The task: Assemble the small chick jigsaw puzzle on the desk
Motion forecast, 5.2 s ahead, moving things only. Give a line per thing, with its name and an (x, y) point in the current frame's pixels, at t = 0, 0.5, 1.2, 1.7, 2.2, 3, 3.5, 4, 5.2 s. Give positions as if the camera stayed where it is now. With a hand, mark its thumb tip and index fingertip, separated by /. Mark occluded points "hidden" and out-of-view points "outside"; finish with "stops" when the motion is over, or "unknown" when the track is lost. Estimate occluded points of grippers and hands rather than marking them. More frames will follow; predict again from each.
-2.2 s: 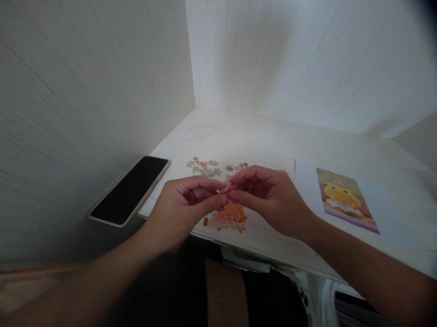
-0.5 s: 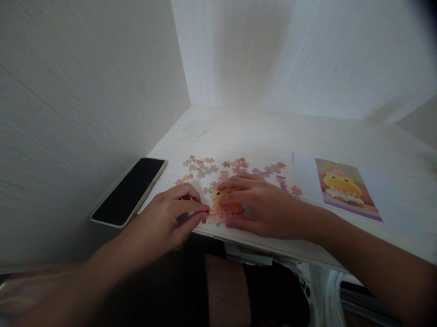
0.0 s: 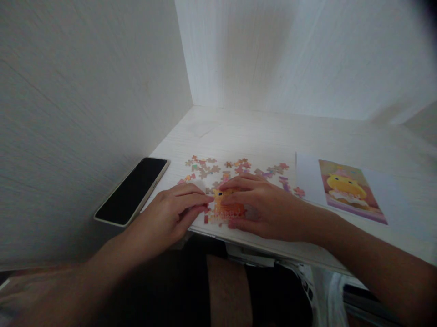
small red-orange jigsaw piece: hidden hidden hidden hidden hidden (247, 185) (250, 181) (248, 191) (241, 199)
left hand: (204, 207)/(216, 205) (205, 205)/(213, 187) (204, 210)/(217, 214) (204, 213)/(217, 217) (211, 216)/(217, 212) (232, 211)/(238, 193) (220, 225)/(229, 202) (221, 229)/(231, 213) (216, 222)/(226, 210)
right hand: (231, 225)/(221, 209) (232, 224)/(222, 209) (231, 225)/(221, 209) (231, 225)/(222, 209) (231, 225)/(220, 207) (247, 186)/(237, 180) (251, 181)/(248, 180) (247, 188)/(249, 188) (245, 200)/(241, 203)

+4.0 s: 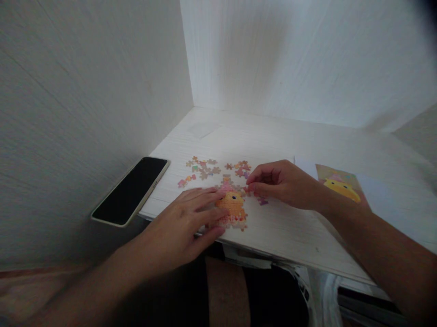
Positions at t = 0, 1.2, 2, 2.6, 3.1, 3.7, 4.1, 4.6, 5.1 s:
small red-orange jigsaw piece: (248, 193) (241, 201) stops
small yellow-pink jigsaw piece: hidden hidden hidden hidden hidden (248, 169) (246, 173) (222, 203) (223, 205)
left hand: (221, 230)/(231, 215) (217, 223)/(227, 212) (191, 191)/(196, 176) (183, 190)/(188, 174) (191, 193)/(197, 179) (189, 191)/(194, 176) (189, 193)/(193, 179) (213, 219)/(224, 206) (211, 217)/(226, 214)
right hand: (248, 190)/(249, 190) (245, 202)/(241, 205) (277, 181)/(271, 178) (256, 172)/(244, 169) (257, 173)/(248, 172) (251, 174)/(247, 170) (248, 177)/(245, 173) (227, 213)/(227, 198) (228, 205)/(224, 194)

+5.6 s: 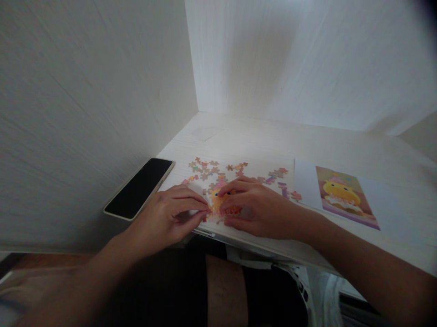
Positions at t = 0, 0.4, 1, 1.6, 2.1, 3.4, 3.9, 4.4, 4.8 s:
small yellow-olive jigsaw piece: hidden hidden hidden hidden hidden (244, 195) (242, 192) (242, 193) (226, 191)
left hand: (205, 215)/(213, 216) (205, 219)/(215, 218) (208, 215)/(214, 212) (198, 202)/(205, 194) (194, 182)/(204, 172) (230, 216)/(236, 204) (227, 218)/(235, 205) (227, 219)/(233, 199) (220, 198)/(216, 187)
right hand: (228, 222)/(220, 215) (228, 219)/(220, 215) (228, 218)/(222, 216) (226, 216)/(220, 212) (237, 185)/(230, 182) (248, 197)/(250, 202) (246, 193)/(248, 198) (246, 194)/(246, 198) (230, 192)/(231, 189)

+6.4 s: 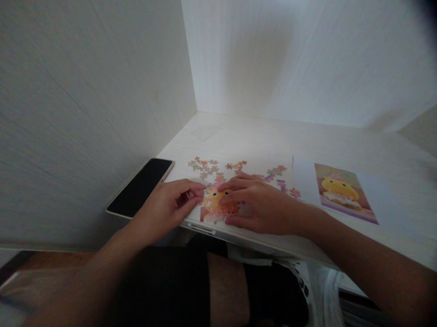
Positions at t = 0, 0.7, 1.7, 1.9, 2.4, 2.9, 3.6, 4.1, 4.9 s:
small yellow-brown jigsaw piece: hidden hidden (239, 191) (239, 197) (236, 205) (236, 205) (241, 204) (235, 200) (235, 199)
left hand: (204, 198)/(208, 193) (201, 197)/(204, 187) (228, 222)/(242, 206) (228, 217)/(236, 204) (227, 216)/(235, 204) (226, 217)/(234, 199) (227, 218)/(236, 209) (224, 219)/(236, 206) (223, 217)/(236, 205)
right hand: (228, 221)/(219, 208) (249, 169)/(242, 165) (243, 191)/(242, 193) (245, 199)/(242, 200) (242, 207)/(238, 206) (247, 210)/(237, 208) (248, 205)/(243, 202) (243, 202)/(237, 199) (242, 201)/(232, 194)

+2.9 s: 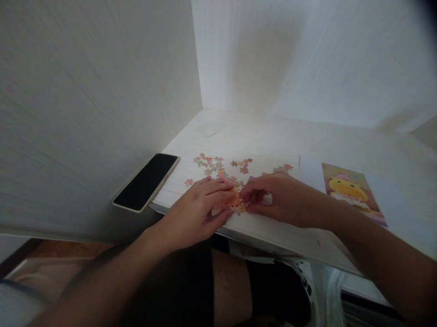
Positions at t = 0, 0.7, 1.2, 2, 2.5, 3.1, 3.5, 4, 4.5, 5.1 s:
small yellow-brown jigsaw piece: (242, 202) (247, 200) (241, 196) (241, 196) (243, 195) (252, 204) (252, 202) (252, 202) (252, 202) (249, 199)
left hand: (231, 213)/(240, 195) (232, 214)/(241, 205) (229, 215)/(241, 202) (228, 213)/(241, 202) (228, 214)/(241, 203) (229, 214)/(239, 203) (229, 216)/(240, 205) (229, 217)/(240, 205) (222, 199)/(231, 188) (227, 209)/(237, 199)
right hand: (252, 207)/(242, 205) (254, 202)/(249, 199) (248, 199)/(242, 196) (248, 198)/(237, 190) (251, 197)/(241, 190) (259, 203)/(253, 203) (258, 200)/(250, 200) (257, 199)/(246, 198) (261, 201)/(248, 193) (258, 200)/(250, 200)

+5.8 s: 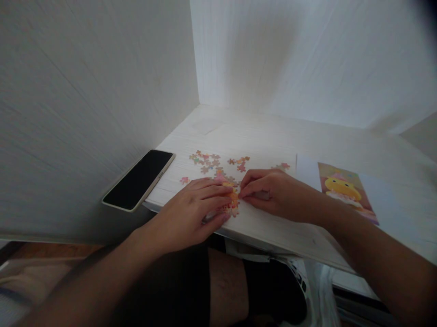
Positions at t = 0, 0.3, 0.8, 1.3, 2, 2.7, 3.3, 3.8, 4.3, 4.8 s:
small dark pink jigsaw piece: hidden (249, 184) (248, 182) (256, 189) (241, 208) (240, 209) (240, 207) (245, 209) stops
left hand: (228, 218)/(240, 205) (232, 221)/(240, 202) (226, 217)/(235, 202) (226, 215)/(235, 202) (227, 217)/(239, 207) (227, 219)/(242, 210) (229, 216)/(241, 206) (227, 215)/(241, 206) (224, 213)/(239, 202) (192, 178)/(198, 168)
right hand: (246, 199)/(237, 205) (256, 184)/(246, 181) (254, 185)/(248, 185) (264, 190)/(260, 190) (249, 207)/(245, 210) (249, 210)/(241, 214) (249, 208)/(240, 214) (261, 173)/(260, 176) (273, 204)/(268, 202) (254, 169)/(240, 158)

